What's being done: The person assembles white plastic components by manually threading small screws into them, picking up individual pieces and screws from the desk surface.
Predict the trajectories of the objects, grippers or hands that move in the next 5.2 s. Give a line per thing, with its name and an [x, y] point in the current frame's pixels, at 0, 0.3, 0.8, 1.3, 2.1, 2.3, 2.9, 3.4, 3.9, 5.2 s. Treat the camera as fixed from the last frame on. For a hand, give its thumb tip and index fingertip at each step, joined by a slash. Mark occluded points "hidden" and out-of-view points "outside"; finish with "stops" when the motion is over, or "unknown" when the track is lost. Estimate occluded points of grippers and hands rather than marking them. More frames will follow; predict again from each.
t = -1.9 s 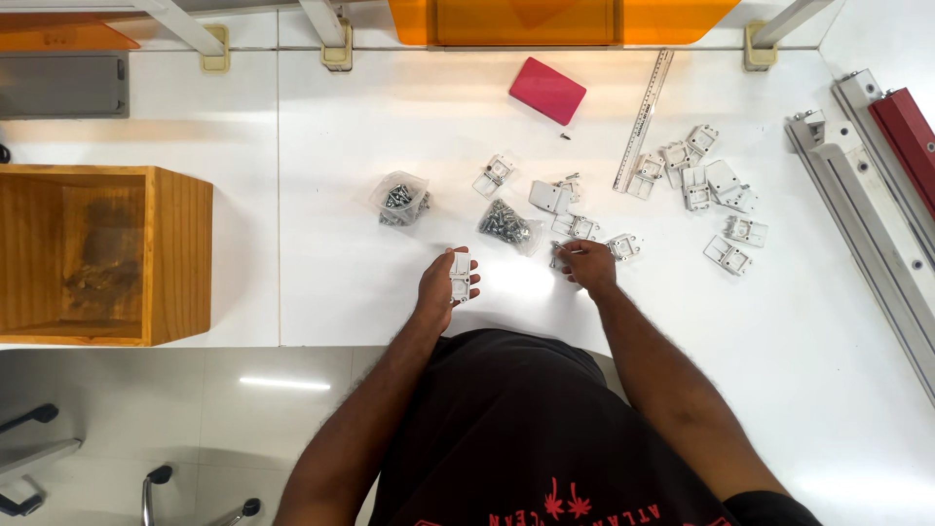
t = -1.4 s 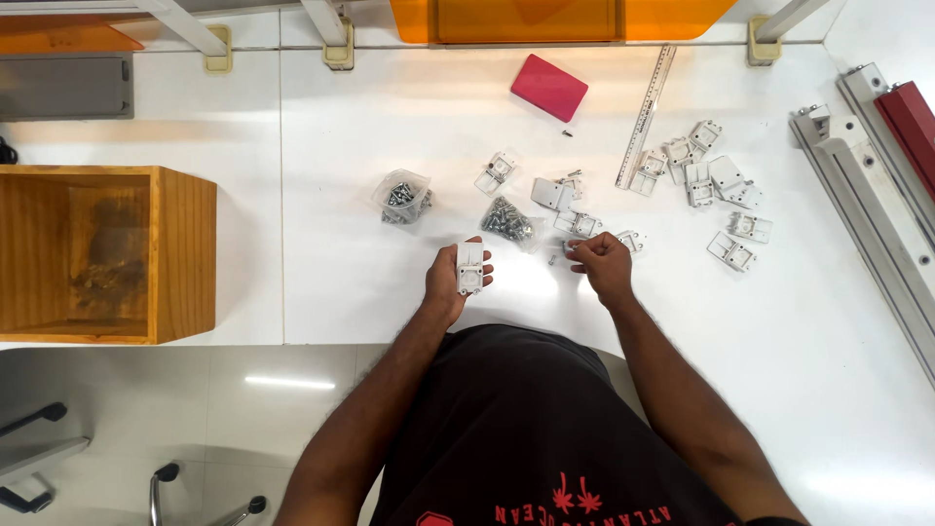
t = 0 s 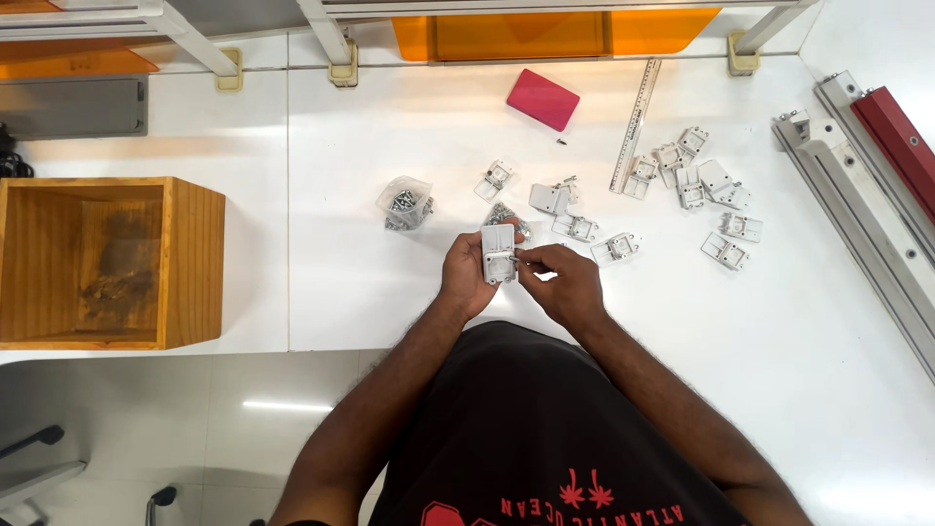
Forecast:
white plastic hinge component: [498, 253] [502, 251] [514, 246] [518, 250] [494, 256] [494, 254] [498, 257] stops
small metal screw: [513, 257] [516, 255] [527, 250] [537, 256] [515, 275] [522, 274] [520, 262] [519, 261] [517, 264] [513, 258]
left hand: [477, 234]/[513, 221] [487, 232]/[518, 220] [505, 226]/[521, 213] [512, 233]/[515, 220] [487, 242]/[510, 209] [487, 238]/[517, 204] [492, 221]/[528, 209] [505, 228]/[539, 218] [507, 229]/[541, 220] [504, 223]/[534, 213]
right hand: [520, 268]/[521, 253] [519, 268]/[521, 259] [537, 249]/[533, 248] [545, 259]/[545, 250] [524, 284]/[522, 274] [526, 284]/[530, 272] [525, 274]/[530, 258] [522, 275]/[529, 265] [523, 269]/[535, 269] [517, 259]/[525, 258]

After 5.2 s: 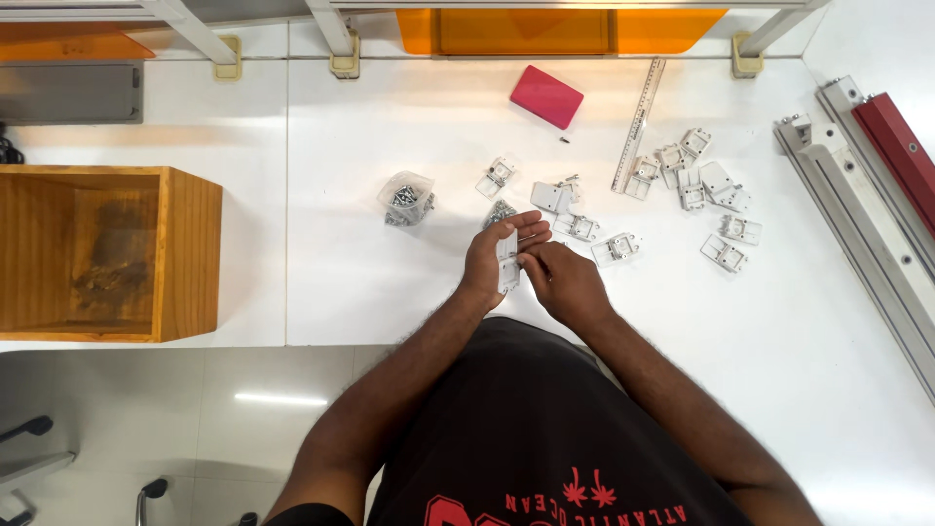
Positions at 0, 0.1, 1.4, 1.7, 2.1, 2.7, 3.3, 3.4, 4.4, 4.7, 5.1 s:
white plastic hinge component: [507, 262] [504, 257] [499, 231] [501, 232] [501, 233] [500, 234] [503, 234] [507, 236] [463, 247] stops
small metal screw: [516, 260] [514, 257] [505, 237] hidden hidden hidden hidden hidden hidden hidden hidden
small metal screw: hidden hidden hidden hidden hidden hidden hidden hidden hidden [568, 235] [546, 235]
left hand: [507, 225]/[536, 216] [501, 221]/[532, 210] [484, 197]/[523, 185] [487, 196]/[526, 188] [475, 190]/[527, 195] [462, 189]/[523, 201] [474, 184]/[534, 204] [481, 182]/[537, 208] [432, 208]/[468, 220] [421, 211]/[469, 221] [421, 204]/[485, 216]
right hand: [520, 261]/[528, 260] [520, 263]/[522, 256] [511, 245]/[511, 229] [511, 249]/[507, 235] [516, 250]/[504, 243] [503, 242]/[512, 234] [512, 249]/[510, 234] [514, 250]/[518, 239] [544, 272]/[557, 270] [568, 243]/[577, 240] [559, 238]/[558, 226]

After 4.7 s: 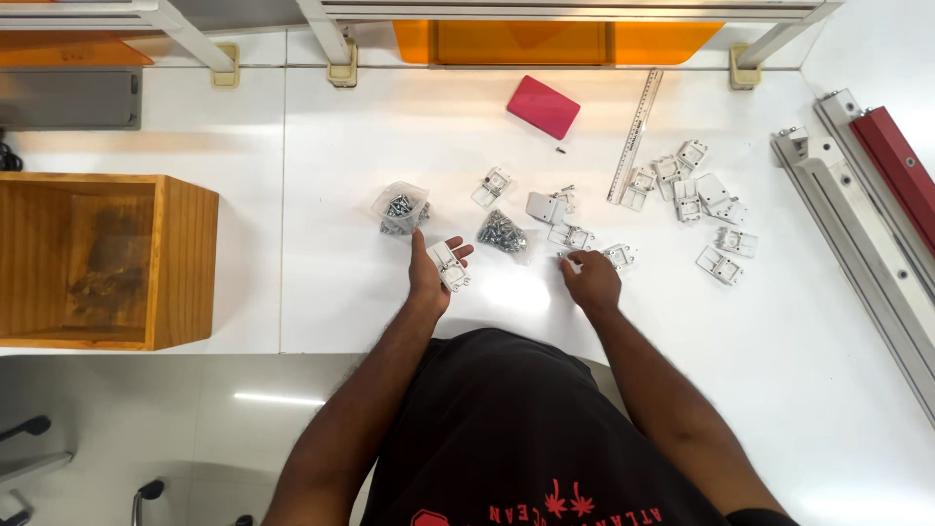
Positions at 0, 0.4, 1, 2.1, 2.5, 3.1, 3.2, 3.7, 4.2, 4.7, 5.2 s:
white plastic hinge component: [449, 266] [455, 265] [476, 262] [494, 262] [493, 266] [493, 264] [492, 264] [425, 312] [408, 293] [466, 257] [511, 248]
small metal screw: [561, 256] [538, 257] [491, 259] hidden hidden hidden hidden [470, 307] [492, 286] [519, 260] [529, 261]
left hand: [413, 231]/[461, 240] [412, 225]/[477, 237] [441, 218]/[497, 237] [463, 225]/[515, 247] [460, 223]/[514, 247] [455, 217]/[515, 239] [454, 217]/[513, 239] [392, 276]/[436, 293] [371, 260]/[420, 273] [431, 216]/[483, 236] [484, 197]/[531, 230]
right hand: [560, 263]/[570, 260] [553, 257]/[552, 245] [494, 270]/[494, 255] [507, 262]/[516, 284] [504, 262]/[518, 298] [520, 253]/[521, 285] [534, 244]/[527, 272] [503, 316]/[510, 303] [463, 326]/[463, 322] [518, 263]/[517, 255] [529, 267]/[533, 253]

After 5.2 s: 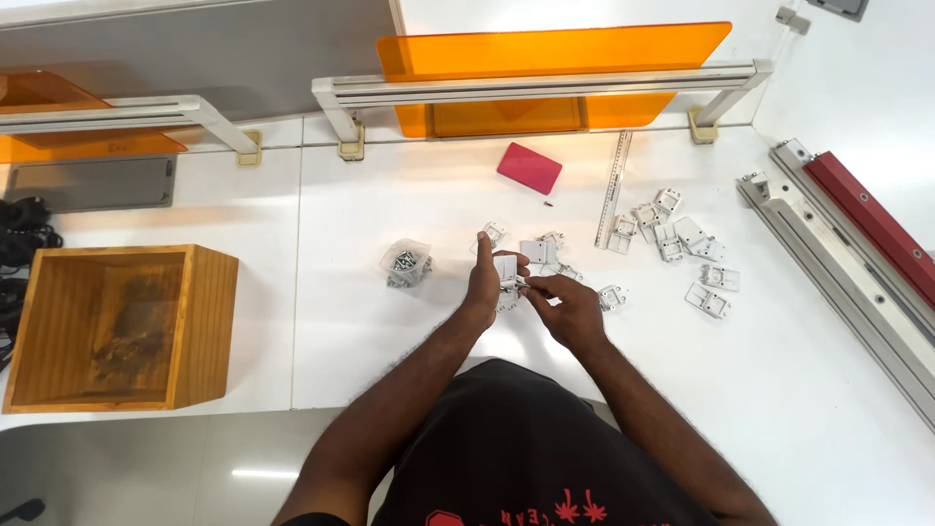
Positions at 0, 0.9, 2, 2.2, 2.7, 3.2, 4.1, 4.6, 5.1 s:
white plastic hinge component: [507, 281] [506, 279] [460, 303] [450, 308] [445, 303] [439, 297] [436, 312] [433, 311] [440, 299]
left hand: [479, 235]/[524, 264] [481, 240]/[519, 269] [431, 260]/[471, 283] [425, 265]/[465, 294] [445, 280]/[459, 289] [427, 257]/[450, 288] [430, 273]/[446, 298] [422, 270]/[444, 299] [421, 302]/[428, 287]
right hand: [524, 292]/[526, 280] [517, 294]/[528, 304] [467, 314]/[473, 298] [457, 317]/[461, 298] [430, 297]/[432, 299] [443, 304]/[455, 305] [430, 315]/[442, 310] [441, 306]/[448, 310] [452, 298]/[455, 319]

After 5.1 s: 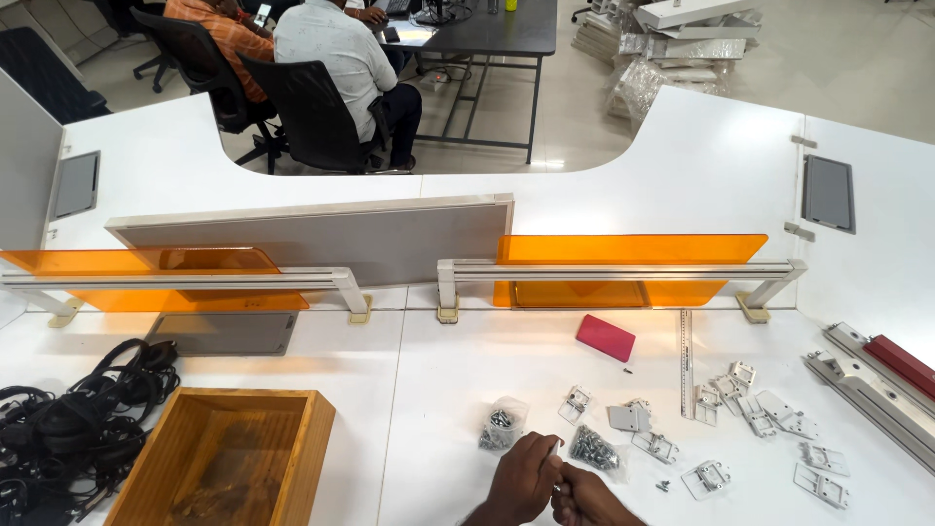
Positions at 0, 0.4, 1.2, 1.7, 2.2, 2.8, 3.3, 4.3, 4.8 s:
white plastic hinge component: [821, 485] [821, 485] [821, 485] [821, 485] [821, 485] [821, 485] [817, 487] [701, 475] [693, 472]
left hand: [556, 456]/[556, 441] [549, 479]/[546, 476] [500, 420]/[500, 417] [488, 426]/[488, 424] [484, 433]/[481, 428] [479, 425]/[475, 418] [557, 430]/[556, 419] [634, 429]/[694, 465] [629, 422]/[691, 457]
right hand: [556, 459]/[562, 482] [567, 475]/[570, 493] [578, 477]/[575, 492] outside [653, 510]/[647, 517] [733, 521]/outside [792, 510]/[811, 488] [718, 491]/[718, 469] [707, 478]/[708, 466]

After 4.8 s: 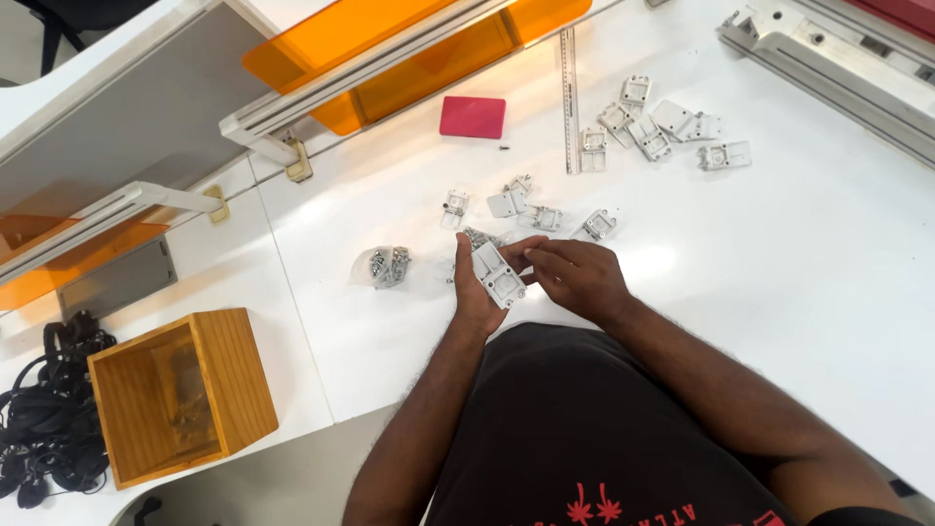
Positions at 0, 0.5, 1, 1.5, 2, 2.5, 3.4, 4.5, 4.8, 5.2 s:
white plastic hinge component: [498, 275] [487, 272] [477, 269] [484, 272] [487, 272] [492, 274] [495, 274] [499, 278] stops
left hand: [454, 235]/[538, 238] [439, 233]/[528, 232] [436, 235]/[511, 224] [456, 235]/[520, 231] [462, 230]/[530, 232] [470, 231]/[536, 235] [469, 230]/[532, 235] [490, 235]/[538, 237] [491, 234]/[535, 235] [492, 233]/[545, 235]
right hand: [538, 263]/[530, 253] [525, 255]/[523, 249] [505, 275]/[500, 262] [505, 282]/[503, 269] [509, 280]/[516, 267] [507, 272]/[525, 270] [507, 264]/[519, 272] [517, 277]/[513, 267] [509, 276]/[511, 263] [509, 264]/[522, 265]

